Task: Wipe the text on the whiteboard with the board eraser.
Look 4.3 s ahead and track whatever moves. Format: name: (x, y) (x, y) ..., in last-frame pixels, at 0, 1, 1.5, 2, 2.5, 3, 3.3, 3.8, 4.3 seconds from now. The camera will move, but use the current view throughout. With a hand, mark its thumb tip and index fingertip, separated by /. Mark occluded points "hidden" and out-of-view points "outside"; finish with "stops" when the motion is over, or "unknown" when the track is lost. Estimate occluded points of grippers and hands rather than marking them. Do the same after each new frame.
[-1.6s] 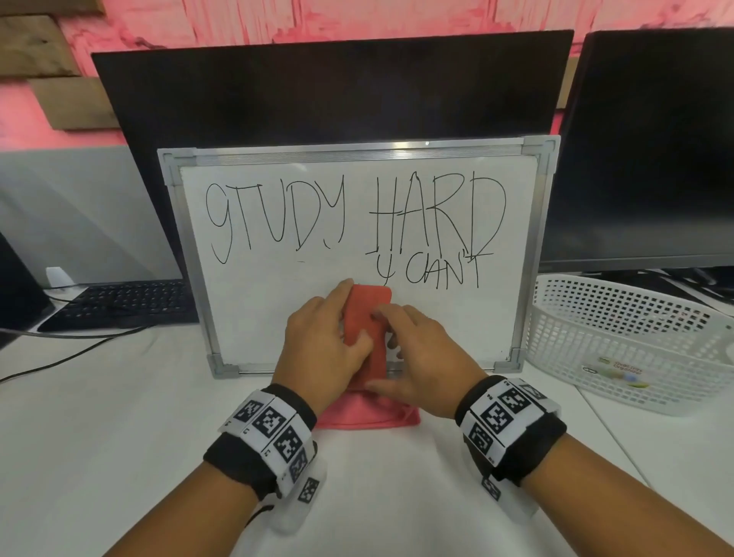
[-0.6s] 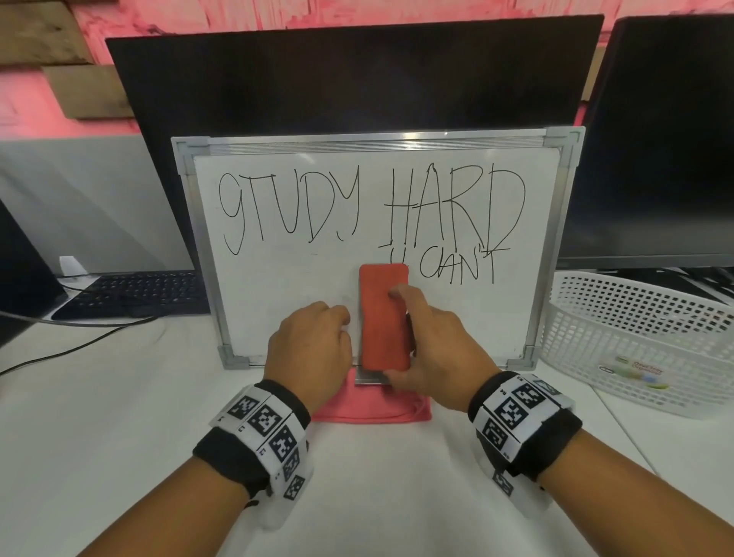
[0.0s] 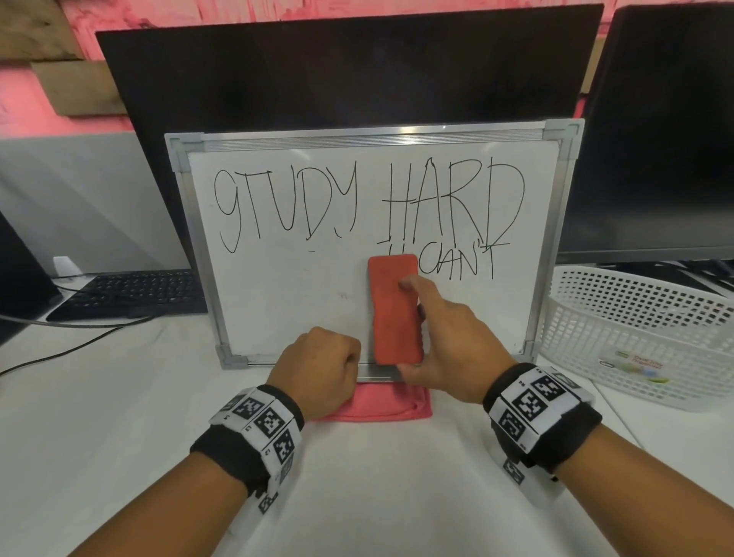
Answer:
red board eraser: (395, 309) (395, 296) (422, 314) (442, 310) (437, 300) (448, 321) (447, 305) (437, 306) (446, 314)
left hand: (344, 360)/(345, 373) (360, 367)/(363, 381) (369, 370)/(376, 378) (377, 366)/(388, 367) (378, 365)/(393, 352) (380, 368)/(395, 355) (380, 367)/(394, 353) (378, 368)/(391, 355) (374, 369)/(387, 363)
right hand: (393, 369)/(403, 283) (391, 354)/(402, 272) (424, 372)/(429, 293) (444, 370)/(450, 290) (412, 358)/(445, 282) (418, 371)/(453, 303) (422, 356)/(456, 291) (413, 355)/(444, 291) (418, 366)/(453, 302)

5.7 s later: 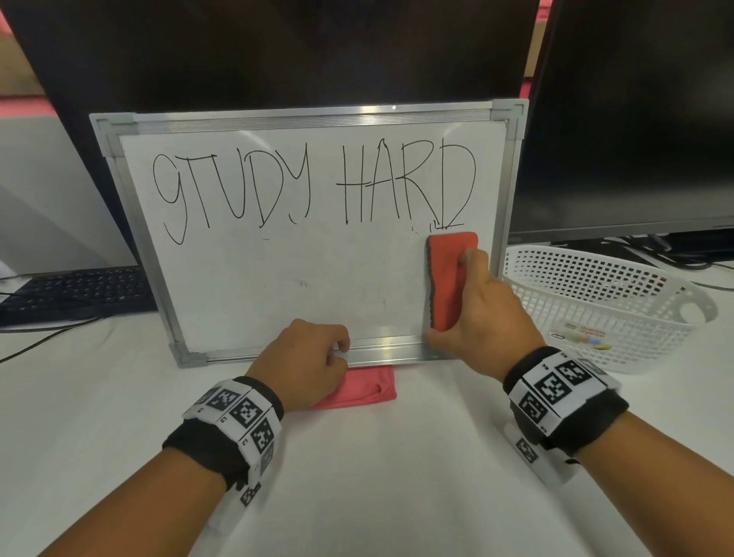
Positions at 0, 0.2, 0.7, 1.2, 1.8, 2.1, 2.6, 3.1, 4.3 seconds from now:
red board eraser: (451, 283) (447, 300) (446, 308) (444, 292) (443, 267) (448, 284) (440, 286) (420, 283) (447, 264)
left hand: (336, 353)/(347, 353) (336, 353)/(346, 353) (335, 353)/(346, 353) (318, 352)/(329, 353) (313, 352)/(324, 352) (314, 352)/(325, 353) (314, 352)/(325, 353) (314, 353)/(325, 352) (303, 355)/(316, 356)
right hand: (426, 332)/(457, 264) (424, 352)/(453, 285) (428, 361)/(454, 292) (419, 343)/(450, 272) (417, 318)/(452, 249) (423, 335)/(455, 261) (414, 336)/(446, 264) (397, 334)/(427, 261) (421, 303)/(458, 245)

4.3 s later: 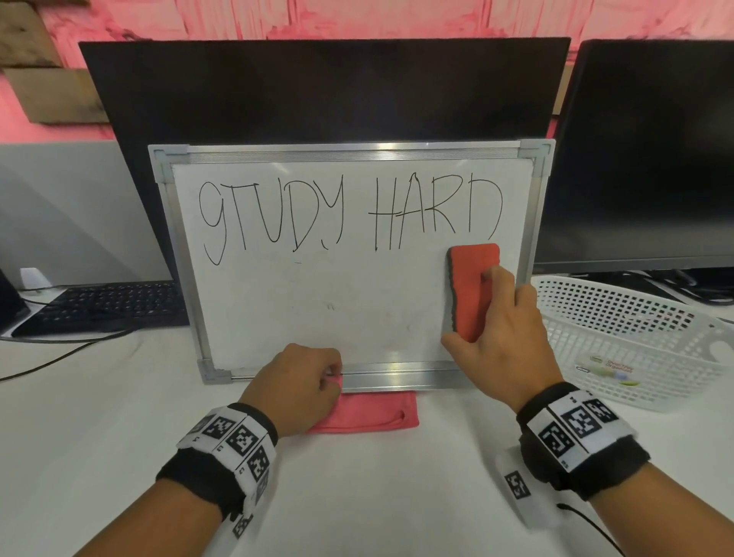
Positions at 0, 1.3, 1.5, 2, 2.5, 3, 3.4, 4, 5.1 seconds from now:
red board eraser: (473, 293) (469, 284) (456, 281) (419, 281) (386, 280) (364, 291) (334, 297) (302, 293) (248, 301)
left hand: (327, 376)/(339, 378) (345, 376)/(352, 378) (344, 376)/(353, 376) (339, 376)/(348, 376) (304, 376)/(314, 379) (290, 376)/(300, 380) (276, 375)/(287, 380) (253, 378)/(264, 383) (197, 360)/(195, 366)
right hand: (446, 330)/(483, 275) (445, 321)/(481, 264) (427, 318)/(466, 261) (393, 317)/(428, 260) (364, 320)/(394, 261) (342, 327)/(371, 267) (317, 336)/(343, 278) (284, 331)/(310, 273) (229, 338)/(257, 277)

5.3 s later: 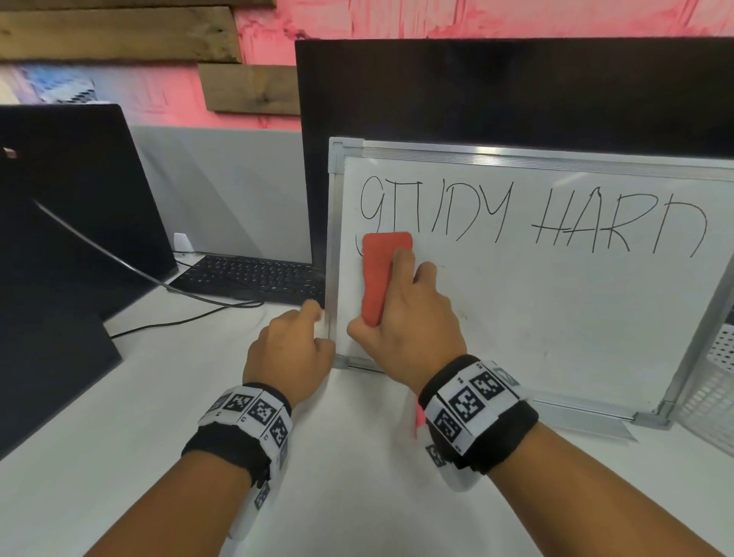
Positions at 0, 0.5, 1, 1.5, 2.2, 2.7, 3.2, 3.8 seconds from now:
red board eraser: (383, 280) (356, 295) (366, 288) (381, 261) (435, 268) (464, 277) (498, 292) (543, 299)
left hand: (324, 336)/(319, 320) (330, 344)/(321, 287) (327, 341)/(329, 299) (317, 342)/(329, 300) (310, 337)/(314, 306) (329, 314)/(323, 302) (348, 305)/(330, 296) (359, 307)/(324, 283)
right hand: (361, 316)/(394, 261) (331, 330)/(365, 276) (345, 320)/(376, 267) (356, 298)/(393, 242) (410, 305)/(448, 251) (440, 311)/(477, 255) (472, 327)/(512, 271) (512, 332)/(559, 276)

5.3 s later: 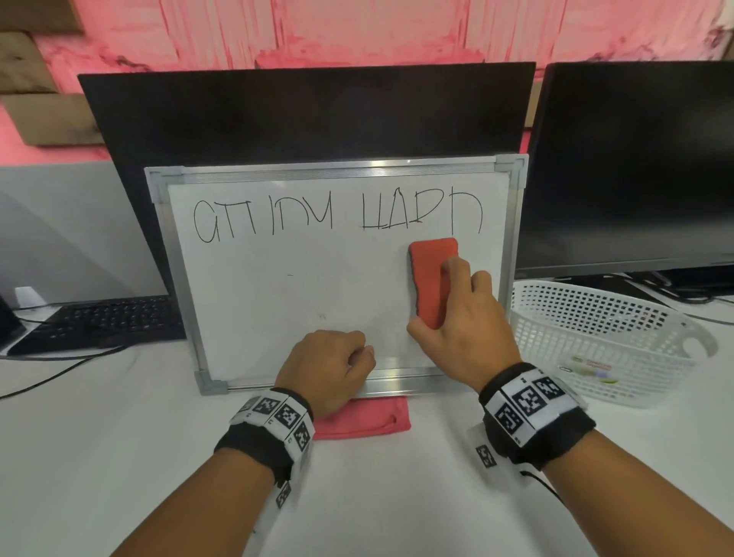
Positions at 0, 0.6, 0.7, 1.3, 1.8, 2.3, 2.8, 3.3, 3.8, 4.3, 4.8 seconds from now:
red board eraser: (434, 285) (465, 269) (466, 279) (464, 261) (463, 266) (466, 254) (468, 232) (460, 241) (445, 241) (433, 226) (419, 233)
left hand: (368, 348)/(344, 366) (365, 346)/(344, 364) (365, 347)/(344, 365) (364, 347)/(344, 365) (362, 347)/(343, 363) (359, 351)/(342, 363) (357, 347)/(342, 360) (356, 345)/(341, 359) (356, 347)/(340, 361) (348, 349)/(331, 363) (349, 349)/(330, 361)
right hand: (410, 316)/(445, 263) (441, 301)/(478, 256) (443, 309)/(479, 263) (439, 292)/(476, 249) (440, 298)/(476, 253) (439, 286)/(476, 245) (440, 267)/(479, 226) (433, 272)/(471, 227) (420, 273)/(457, 226) (409, 261)/(446, 213) (393, 269)/(431, 221)

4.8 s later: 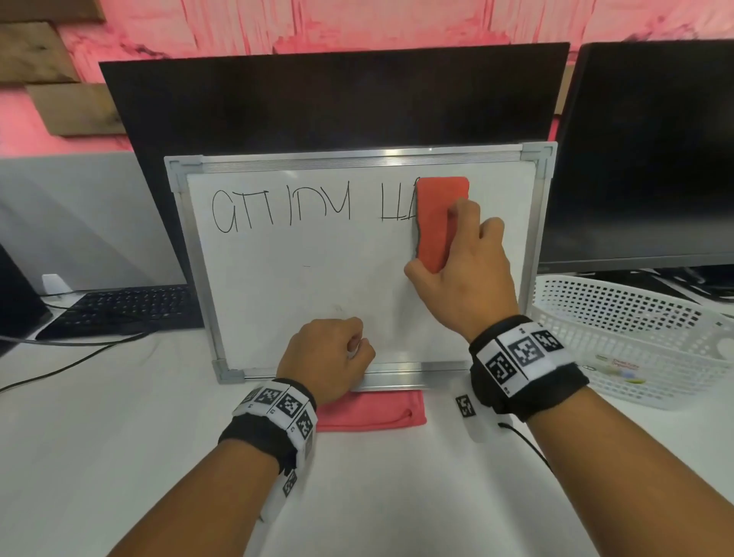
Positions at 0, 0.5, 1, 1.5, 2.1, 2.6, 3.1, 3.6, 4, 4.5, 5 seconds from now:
red board eraser: (439, 225) (416, 233) (397, 249) (378, 271) (362, 276) (360, 257) (343, 259) (334, 229) (326, 252) (323, 267) (319, 273)
left hand: (365, 342)/(346, 354) (349, 342)/(331, 354) (331, 342)/(315, 354) (315, 342)/(298, 353) (305, 342)/(288, 354) (303, 341)/(285, 355) (303, 341)/(287, 354) (303, 340)/(287, 354) (302, 342)/(287, 356) (292, 344)/(278, 357) (293, 344)/(277, 358)
right hand: (412, 262)/(453, 213) (393, 270)/(432, 217) (374, 285)/(410, 232) (354, 305)/(389, 252) (341, 309)/(373, 255) (339, 288)/(371, 232) (326, 295)/(355, 238) (312, 266)/(346, 209) (308, 291)/(338, 232) (306, 302)/(335, 245) (303, 306)/(330, 248)

